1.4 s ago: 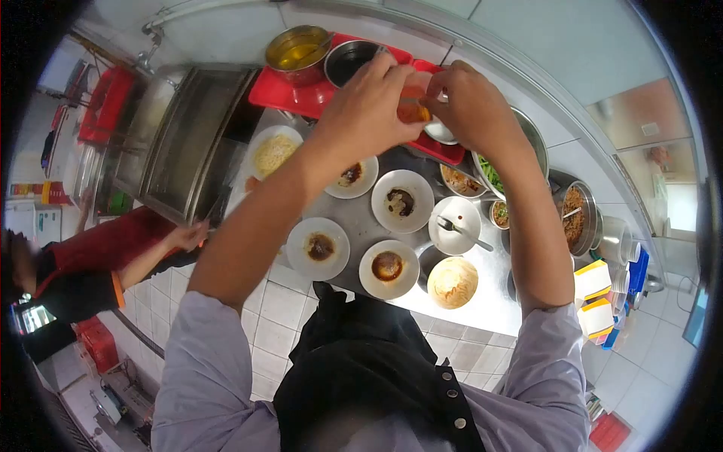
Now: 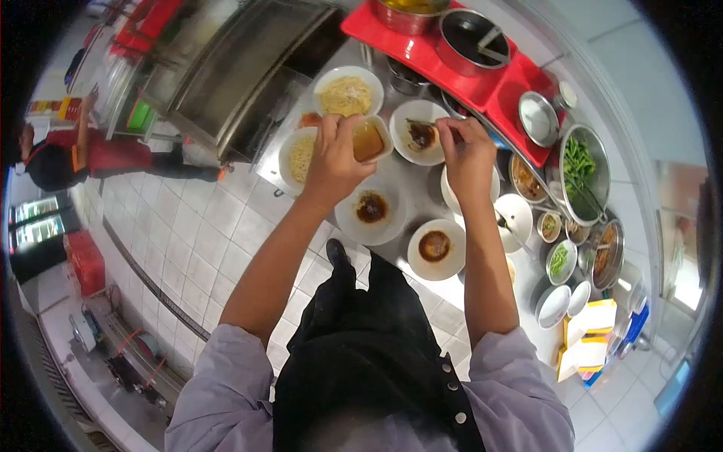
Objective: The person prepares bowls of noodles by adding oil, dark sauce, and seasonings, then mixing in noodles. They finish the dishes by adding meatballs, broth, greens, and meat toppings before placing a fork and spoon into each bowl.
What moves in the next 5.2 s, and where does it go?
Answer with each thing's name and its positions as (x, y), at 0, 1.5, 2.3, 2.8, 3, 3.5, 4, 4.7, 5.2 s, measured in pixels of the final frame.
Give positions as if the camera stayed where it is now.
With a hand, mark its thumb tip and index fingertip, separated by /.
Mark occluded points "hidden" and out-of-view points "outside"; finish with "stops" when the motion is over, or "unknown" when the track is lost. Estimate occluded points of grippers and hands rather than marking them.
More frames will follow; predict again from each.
small clear plastic seasoning tub: (368, 140) (413, 227) (307, 182) (291, 145) (303, 126) (454, 106) (546, 68) (534, 71) (533, 76)
small metal seasoning spoon: (423, 123) (429, 250) (319, 181) (298, 157) (340, 94) (488, 111) (562, 75) hidden hidden
left hand: (371, 161)/(362, 118) (401, 246)/(420, 213) (309, 203)/(291, 165) (298, 169)/(275, 126) (308, 147)/(284, 108) (466, 131)/(464, 77) (566, 95)/(547, 55) (550, 99)/(536, 55) (529, 143)/(536, 107)
right hand: (433, 132)/(433, 127) (439, 259)/(442, 256) (334, 180)/(334, 176) (310, 142)/(311, 138) (350, 94)/(348, 94) (497, 103)/(498, 96) (611, 197)/(613, 193) (555, 259)/(556, 257) (516, 236)/(517, 236)

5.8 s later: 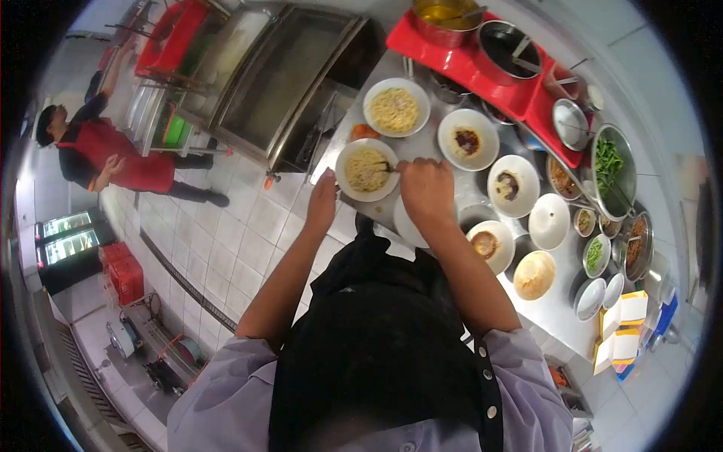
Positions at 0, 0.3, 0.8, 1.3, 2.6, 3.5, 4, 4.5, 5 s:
left hand: (329, 173)/(331, 169) (321, 170)/(340, 175) (334, 180)/(336, 165) (315, 168)/(331, 165) stops
right hand: (411, 178)/(403, 174) (391, 178)/(391, 176) (389, 181)/(393, 183) (388, 180)/(389, 180) (414, 178)/(412, 175) (417, 177)/(416, 174) (398, 182)/(396, 178) stops

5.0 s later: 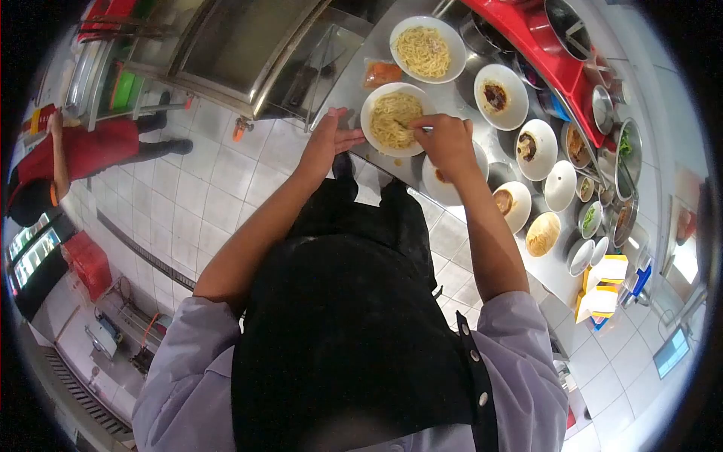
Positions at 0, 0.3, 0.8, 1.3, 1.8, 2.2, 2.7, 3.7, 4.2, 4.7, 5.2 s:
metal fork: (416, 128) (443, 121) (417, 126) (418, 125) (458, 51) (442, 57) (445, 62) (436, 49) (448, 63) (468, 57) (466, 58)
left hand: (328, 107)/(347, 112) (329, 107)/(348, 111) (333, 110)/(347, 112) (371, 128)/(363, 112) (356, 168)/(356, 167) (356, 70)/(354, 65) (369, 17)/(370, 27) (368, 22)/(365, 26) (375, 22)/(368, 23) stops
right hand: (428, 132)/(425, 126) (456, 132)/(453, 126) (436, 125)/(431, 123) (441, 131)/(432, 129) (471, 59)/(461, 53) (448, 57)/(444, 53) (452, 62)/(447, 56) (452, 53)/(447, 46) (463, 61)/(459, 57) (481, 62)/(477, 57) (480, 64)/(477, 57)

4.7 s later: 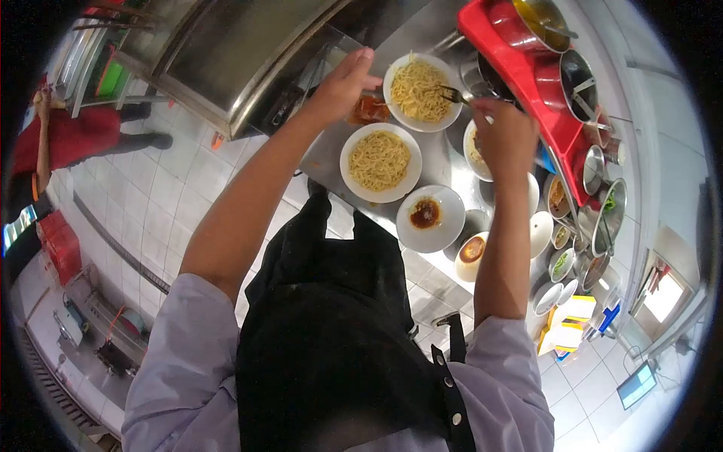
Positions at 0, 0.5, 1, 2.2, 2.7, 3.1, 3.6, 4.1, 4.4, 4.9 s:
metal fork: (464, 99) (462, 100) (482, 101) (477, 105) (464, 103) (436, 101) (447, 110) (450, 123) stops
seasoning shaker with white lid: (615, 151) (615, 151) (615, 151) (615, 151) (615, 151) (615, 151) (615, 151) (612, 145) (640, 182) (656, 279)
left hand: (366, 54)/(365, 54) (372, 53)/(369, 53) (373, 59)/(366, 54) (409, 64)/(386, 48) (382, 53)/(369, 53) (396, 63)/(375, 59) (402, 74)/(398, 55) (369, 120)/(362, 92) (379, 72)/(367, 52) (351, 45)/(337, 38)
right hand: (478, 112)/(474, 105) (477, 115)/(475, 106) (493, 119)/(489, 108) (485, 118)/(483, 110) (484, 122)/(479, 111) (455, 112)/(454, 108) (483, 136)/(505, 123) (606, 151)/(622, 149) (632, 188)/(653, 187) (656, 280)/(658, 287)

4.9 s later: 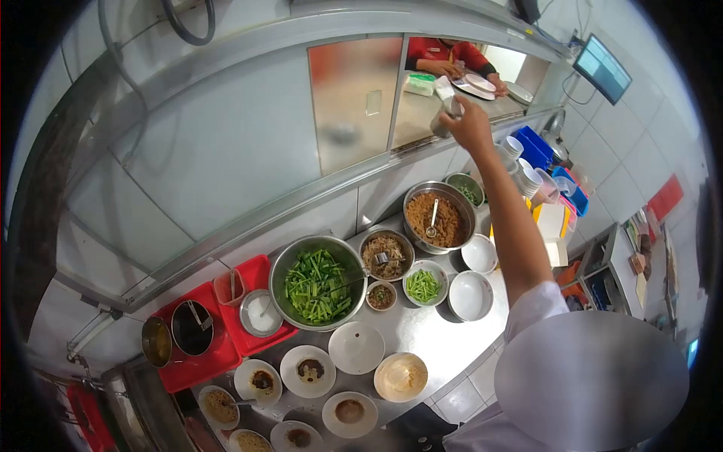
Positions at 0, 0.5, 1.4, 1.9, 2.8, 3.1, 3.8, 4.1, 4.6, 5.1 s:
metal fork: (241, 403) (237, 403) (231, 401) (226, 399) (233, 407) (245, 408) (239, 430) (317, 450) (537, 372) (544, 318)
white noodle bowl: (219, 407) (219, 407) (219, 407) (219, 407) (222, 406) (227, 402) (221, 427) (293, 444) (466, 375) (490, 343)
seasoning shaker with white lid: (445, 107) (438, 102) (428, 94) stops
portion of yellow noodles: (220, 407) (220, 407) (220, 407) (220, 407) (217, 413) (230, 398) (222, 416) (289, 430) (454, 370) (483, 340)
left hand: (194, 416)/(192, 414) (205, 412)/(204, 409) (204, 419)/(210, 412) (202, 420)/(211, 413) (201, 415)/(213, 411) (201, 398)/(209, 393) (194, 425)/(206, 418) (250, 439)/(262, 427) (444, 361)/(442, 347) (479, 318)/(473, 312)
right hand: (440, 115)/(455, 99) (448, 106)/(454, 100) (243, 398)/(245, 392) (230, 397)/(230, 394) (235, 400)/(236, 396) (251, 413)/(258, 410) (247, 435)/(257, 429) outside/(337, 447) (552, 371)/(549, 367) (557, 331)/(549, 330)

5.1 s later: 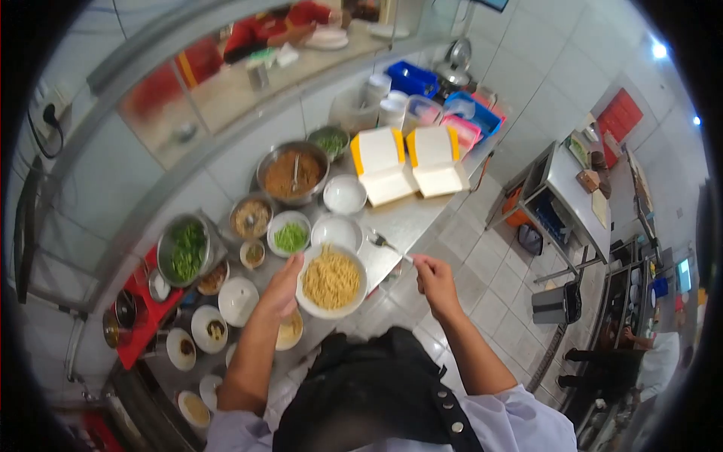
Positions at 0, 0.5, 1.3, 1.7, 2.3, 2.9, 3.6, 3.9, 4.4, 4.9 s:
metal fork: (392, 247) (345, 254) (338, 225) (352, 232) (353, 221) (350, 236) (351, 227) (345, 219) (275, 313) (182, 399)
white noodle bowl: (331, 281) (336, 287) (322, 231) (331, 227) (301, 225) (292, 237) (289, 252) (263, 295) (158, 381) (168, 366)
portion of yellow noodles: (331, 279) (336, 290) (323, 233) (336, 235) (335, 238) stops
left hand: (298, 255)/(308, 252) (311, 263)/(318, 266) (297, 225)/(301, 231) (308, 226)/(304, 228) (291, 232)/(284, 233) (278, 249)/(273, 250) (267, 270)/(269, 270) (243, 323)/(248, 314) (144, 390)/(150, 382) (150, 371)/(157, 368)
right hand: (414, 261)/(407, 261) (369, 256)/(359, 260) (365, 225)/(354, 223) (379, 233)/(364, 229) (364, 223)/(355, 220) (361, 235)/(353, 235) (366, 220)/(358, 223) (362, 206)/(360, 210) (291, 302)/(291, 306) (189, 389)/(190, 388)

